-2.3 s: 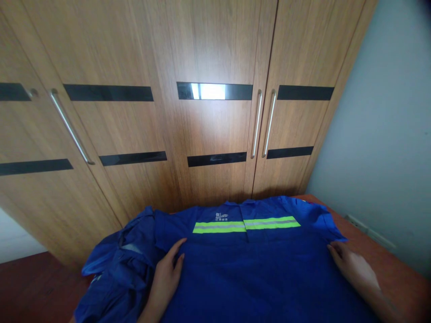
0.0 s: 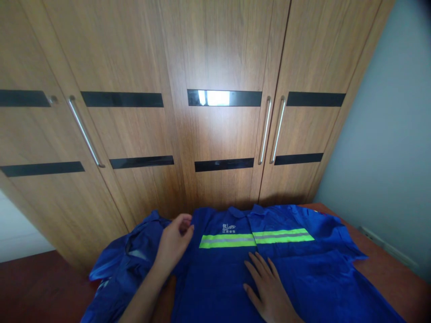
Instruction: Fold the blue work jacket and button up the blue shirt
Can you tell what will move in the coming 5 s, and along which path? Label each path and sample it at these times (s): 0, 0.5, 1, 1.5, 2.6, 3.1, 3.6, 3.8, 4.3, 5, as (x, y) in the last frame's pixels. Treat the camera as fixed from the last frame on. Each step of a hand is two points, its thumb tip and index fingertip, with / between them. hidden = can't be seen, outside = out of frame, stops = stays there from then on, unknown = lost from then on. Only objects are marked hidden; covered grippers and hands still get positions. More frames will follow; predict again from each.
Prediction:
blue work jacket with reflective stripe: (263, 274) (270, 276) (269, 277) (267, 277) (245, 279) (246, 278) (248, 279) (246, 276) (240, 277) (244, 281)
left hand: (192, 226)/(192, 221) (213, 259)/(220, 248) (209, 285)/(209, 261) (192, 273)/(195, 271) (222, 293)/(223, 265) (224, 291)/(225, 263) (251, 322)/(255, 279) (250, 322)/(255, 281) (250, 321)/(255, 281) outside/(258, 283)

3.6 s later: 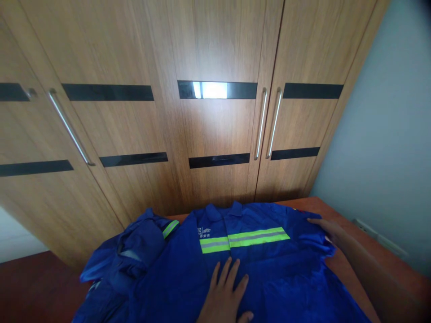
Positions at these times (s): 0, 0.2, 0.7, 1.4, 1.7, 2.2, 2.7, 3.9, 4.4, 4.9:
blue work jacket with reflective stripe: (242, 274) (241, 271) (235, 272) (239, 275) (239, 273) (244, 269) (242, 263) (241, 260) (240, 258) (258, 293)
left hand: (245, 317)/(249, 274) (244, 316)/(250, 276) (244, 315)/(249, 275) (248, 317)/(252, 277) (248, 319)/(252, 280) (250, 295)/(253, 269) (219, 228)/(214, 216) (198, 221)/(195, 218) (200, 212)/(199, 214) (178, 272)/(190, 273)

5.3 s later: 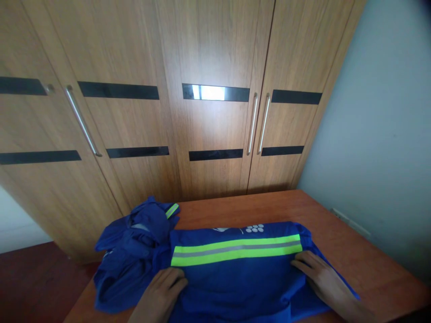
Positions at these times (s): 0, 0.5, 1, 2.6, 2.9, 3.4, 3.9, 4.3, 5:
blue work jacket with reflective stripe: (242, 274) (241, 274) (242, 275) (250, 271) (250, 272) (253, 270) (253, 268) (251, 268) (234, 265)
left hand: (180, 289)/(191, 289) (174, 272)/(172, 264) (193, 254)/(194, 248) (190, 244)/(190, 230) (194, 246)/(199, 229) (257, 293)/(257, 262) (263, 259)/(251, 234) (263, 275)/(253, 243) (217, 229)/(232, 227)
right hand: (309, 273)/(290, 265) (297, 244)/(297, 249) (286, 229)/(288, 234) (249, 250)/(246, 233) (256, 250)/(253, 232) (280, 258)/(277, 240) (311, 227)/(306, 236) (301, 243)/(290, 233) (222, 236)/(225, 214)

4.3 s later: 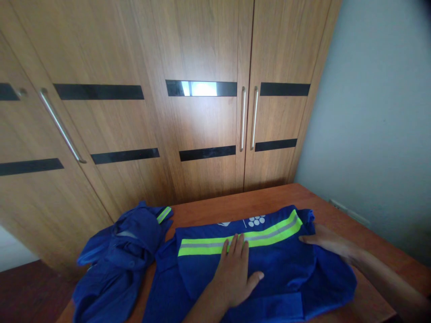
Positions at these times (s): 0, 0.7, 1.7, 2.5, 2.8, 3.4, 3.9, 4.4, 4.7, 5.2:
blue work jacket with reflective stripe: (249, 269) (228, 267) (227, 263) (212, 263) (208, 264) (206, 267) (201, 271) (205, 272) (206, 272) (211, 270)
left hand: (262, 275)/(251, 241) (209, 230)/(226, 226) (233, 224)/(233, 218) (186, 245)/(185, 235) (179, 257)/(178, 245) (176, 263)/(175, 252) (170, 266)/(170, 258) (200, 268)/(199, 242) stops
right hand: (300, 237)/(288, 227) (214, 236)/(218, 212) unknown

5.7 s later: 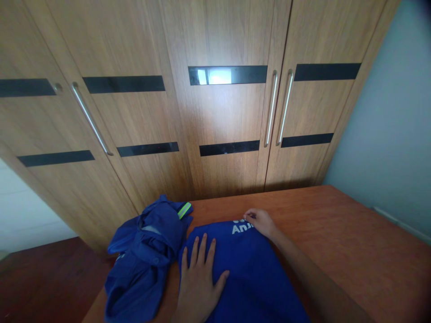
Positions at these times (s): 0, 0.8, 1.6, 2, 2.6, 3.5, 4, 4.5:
blue work jacket with reflective stripe: (236, 272) (228, 269) (236, 281) (273, 262) (301, 221) (309, 219) stops
crumpled dark blue shirt: (145, 255) (145, 255) (145, 255) (145, 255) (145, 255) (144, 249) (189, 246) (203, 251)
left hand: (223, 270)/(215, 241) (218, 263)/(215, 238) (231, 300)/(229, 261) (246, 268)/(249, 246) (229, 268)/(236, 253) (158, 225)/(141, 214) (191, 238)/(182, 220) (189, 239)/(200, 223)
right hand: (245, 215)/(243, 220) (241, 254)/(241, 229) (263, 284)/(257, 253) (261, 254)/(260, 236) (289, 218)/(290, 207) (266, 235)/(268, 223) (266, 235)/(267, 223) (243, 234)/(241, 220)

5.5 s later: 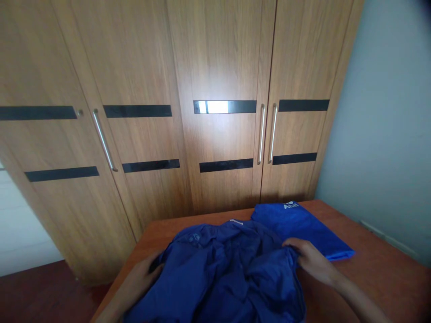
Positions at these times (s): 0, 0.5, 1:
crumpled dark blue shirt: (222, 276) (220, 272) (230, 262)
left hand: (166, 263)/(171, 252) (160, 248)/(165, 235) (206, 222)/(204, 217)
right hand: (297, 258)/(278, 252) (287, 237)/(283, 241) (262, 234)/(262, 234)

